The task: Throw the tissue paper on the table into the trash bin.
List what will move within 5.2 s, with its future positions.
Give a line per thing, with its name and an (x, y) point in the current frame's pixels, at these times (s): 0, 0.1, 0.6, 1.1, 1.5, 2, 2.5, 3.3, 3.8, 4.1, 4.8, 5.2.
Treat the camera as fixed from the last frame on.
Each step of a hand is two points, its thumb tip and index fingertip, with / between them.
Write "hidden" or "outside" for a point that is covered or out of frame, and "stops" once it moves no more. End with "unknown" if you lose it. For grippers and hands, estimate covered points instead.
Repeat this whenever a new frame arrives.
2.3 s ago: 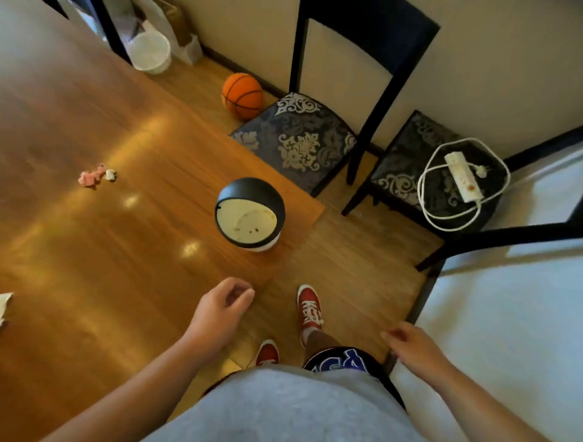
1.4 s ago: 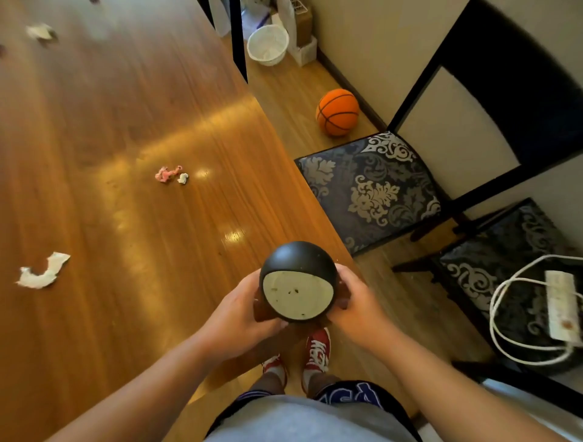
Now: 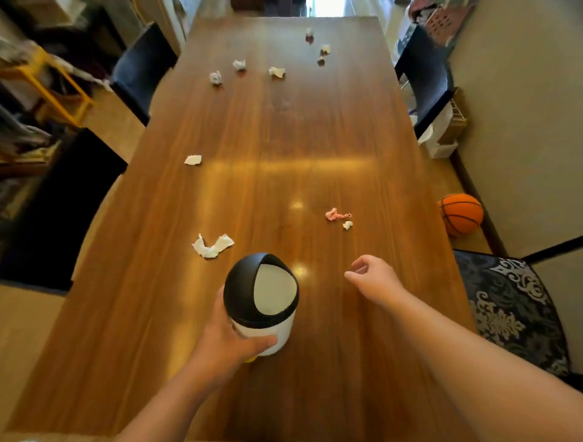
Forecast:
small white trash bin with black domed lid: (261, 303) (252, 282) (222, 242) (232, 252) (260, 268) (282, 269) (259, 281) (50, 310) (28, 303) (34, 318) (47, 353) outside
crumpled pink tissue with white scrap: (338, 217) (338, 217) (331, 219) (343, 235) (364, 172) (351, 171) hidden hidden hidden hidden hidden hidden
long torn white tissue: (212, 248) (212, 248) (212, 248) (212, 248) (212, 248) (212, 248) (212, 248) (212, 248) (192, 261) (152, 300) hidden hidden
left hand: (278, 344)/(242, 282) (266, 320)/(237, 262) (228, 278)/(212, 229) (240, 287)/(224, 237) (272, 307)/(248, 249) (297, 306)/(264, 247) (279, 316)/(238, 258) (66, 347)/(51, 292) (44, 339)/(28, 284) (53, 354)/(35, 296) (67, 391)/(57, 322) outside
right hand: (345, 271)/(350, 265) (340, 249)/(350, 240) (345, 229)/(329, 211) (343, 236)/(342, 235) (355, 181)/(357, 168) (347, 183)/(346, 169) (308, 255)/(298, 247) (198, 250)/(232, 238) (189, 263)/(187, 262) (149, 300)/(142, 300) (10, 363)/(32, 318) (111, 386)/(116, 382)

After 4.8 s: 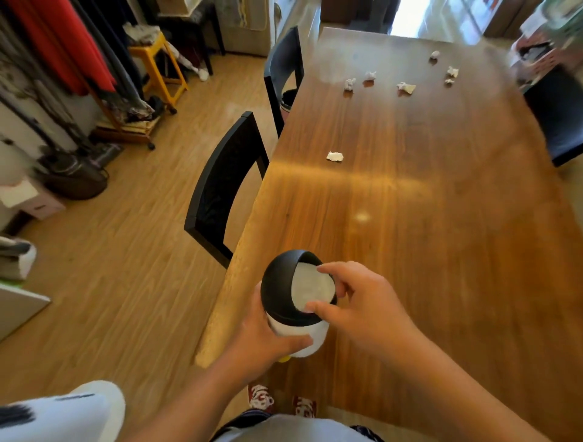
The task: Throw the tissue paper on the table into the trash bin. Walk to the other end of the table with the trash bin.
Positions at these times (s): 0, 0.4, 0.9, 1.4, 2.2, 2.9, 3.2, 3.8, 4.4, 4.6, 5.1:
small white trash bin with black domed lid: (298, 302) (232, 326) outside outside outside (55, 107) (133, 82) (191, 63) (271, 14) (292, 17) (313, 47)
left hand: (314, 339)/(283, 278) (250, 360)/(209, 306) outside outside outside (51, 115)/(53, 104) (125, 94)/(132, 73) (181, 73)/(192, 58) (253, 21)/(279, 10) (273, 20)/(302, 15) (294, 48)/(324, 45)
right hand: (309, 302)/(314, 269) (323, 345)/(323, 342) (200, 356)/(205, 358) (114, 314)/(120, 312) (146, 222)/(149, 225) (155, 153)/(155, 157) (173, 171)/(169, 173) (224, 126)/(222, 128) (261, 85)/(260, 86) (277, 86)/(279, 89) (322, 142)/(336, 149)

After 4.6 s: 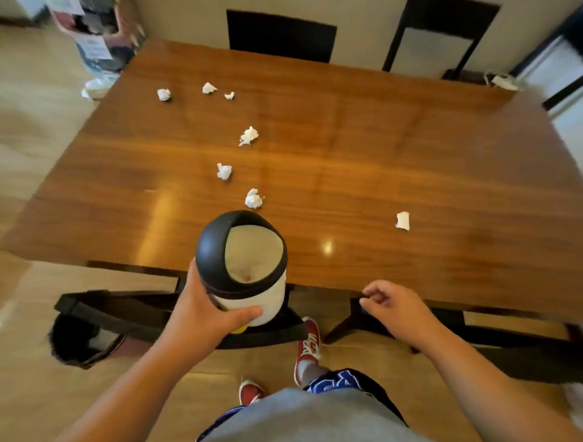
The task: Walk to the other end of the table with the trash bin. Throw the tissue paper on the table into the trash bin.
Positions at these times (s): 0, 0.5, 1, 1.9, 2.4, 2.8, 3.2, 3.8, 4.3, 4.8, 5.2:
small white trash bin with black domed lid: (242, 267) (317, 226) (314, 227) (195, 270) (180, 236) (204, 213) (202, 202) (174, 179) (146, 183) (150, 193) (186, 182)
flat white tissue piece: (403, 221) (404, 229) (392, 236) (208, 233) hidden hidden hidden hidden hidden hidden hidden
crumpled white tissue ball: (254, 199) (254, 199) (254, 199) (254, 199) (254, 199) (250, 199) (263, 170) hidden hidden hidden hidden
crumpled white tissue wad: (224, 171) (224, 171) (224, 171) (224, 171) (224, 171) (224, 171) (224, 171) (224, 171) (220, 170) (231, 183) (216, 95)
left hand: (258, 316)/(222, 247) (334, 259)/(298, 209) (332, 254)/(293, 211) (219, 311)/(174, 247) (200, 270)/(160, 219) (228, 231)/(184, 202) (222, 223)/(182, 190) (186, 203)/(160, 162) (156, 208)/(130, 169) (161, 218)/(135, 177) (194, 205)/(176, 170)
right hand: (359, 300)/(359, 295) (404, 233)/(406, 217) (393, 234)/(394, 236) (208, 244)/(191, 216) (257, 232)/(255, 221) (249, 205)/(248, 187) (252, 173)/(256, 169) (169, 155)/(181, 139) (216, 177)/(216, 157) (216, 181)/(224, 178) (192, 95)/(198, 75)

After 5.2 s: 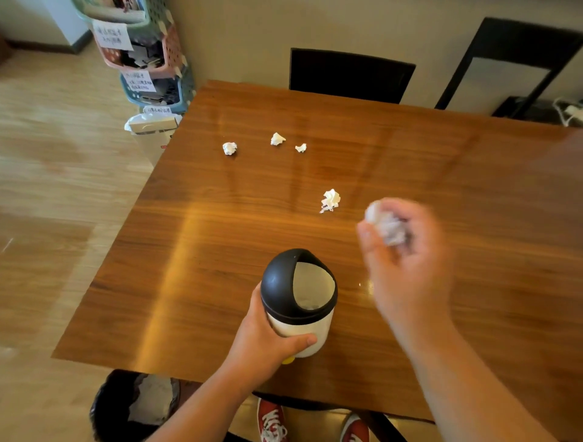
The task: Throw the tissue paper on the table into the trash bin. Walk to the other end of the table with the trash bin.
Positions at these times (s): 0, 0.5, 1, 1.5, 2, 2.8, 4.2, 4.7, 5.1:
small white trash bin with black domed lid: (300, 302) (273, 268) (257, 263) (272, 302) (330, 435) outside outside outside outside
ragged cream-white tissue: (330, 200) (330, 200) (327, 207) (337, 289) outside hidden hidden hidden hidden
left hand: (319, 343)/(280, 277) (291, 300)/(255, 250) (273, 297)/(240, 249) (292, 342)/(257, 283) outside/(296, 409) outside unknown
right hand: (355, 226)/(369, 201) (323, 230)/(330, 214) (329, 207)/(327, 202) (329, 288)/(329, 288) outside outside outside outside outside

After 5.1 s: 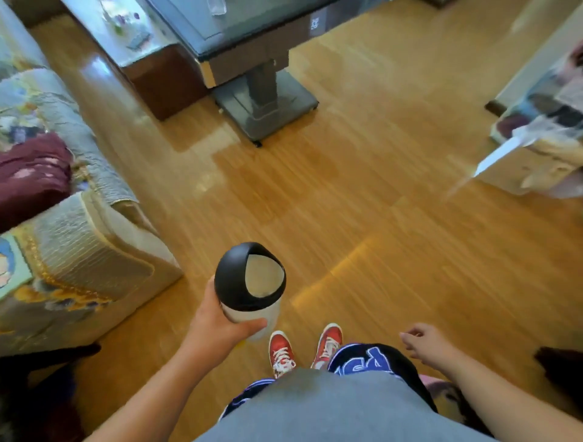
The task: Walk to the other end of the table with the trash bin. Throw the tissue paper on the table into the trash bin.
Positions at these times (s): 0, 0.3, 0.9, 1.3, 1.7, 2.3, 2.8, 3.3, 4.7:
small white trash bin with black domed lid: (251, 289) (352, 195) (410, 135) (487, 94) outside outside outside outside outside
left hand: (267, 327)/(233, 267) (355, 227)/(338, 177) (414, 159)/(402, 121) (489, 106)/(477, 81) outside outside outside outside outside
right hand: (401, 340)/(407, 348) (441, 356)/(443, 365) (482, 239)/(487, 245) (530, 218)/(529, 223) (556, 267)/(564, 266) outside outside outside outside

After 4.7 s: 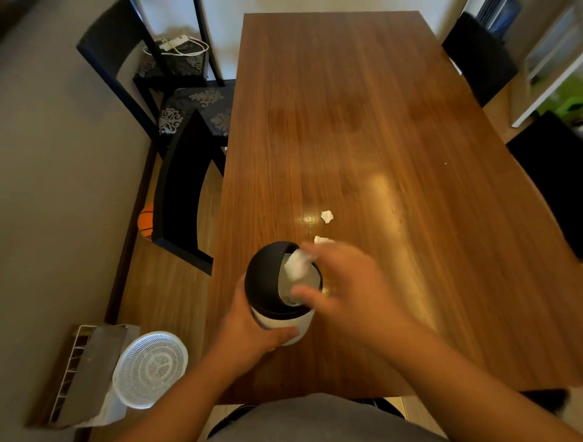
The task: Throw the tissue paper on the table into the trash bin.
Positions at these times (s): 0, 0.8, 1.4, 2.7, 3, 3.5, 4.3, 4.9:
small white trash bin with black domed lid: (283, 292) (259, 262) (263, 264) (235, 290) (230, 297) (237, 299) (334, 273) (388, 253)
small crumpled cream-white tissue: (322, 240) (322, 240) (322, 240) (318, 253) (318, 285) (295, 232) hidden hidden
left hand: (300, 329)/(262, 267) (275, 293)/(236, 246) (278, 298)/(245, 252) (252, 324)/(212, 277) (243, 334)/(208, 282) (247, 341)/(217, 278) (361, 309)/(310, 262) (414, 283)/(367, 240)
right hand: (296, 283)/(301, 237) (327, 218)/(324, 204) (334, 214)/(333, 214) (315, 254)/(316, 253) (317, 284)/(320, 288) (286, 238)/(286, 232) (423, 312)/(435, 279) (436, 314)/(438, 292)

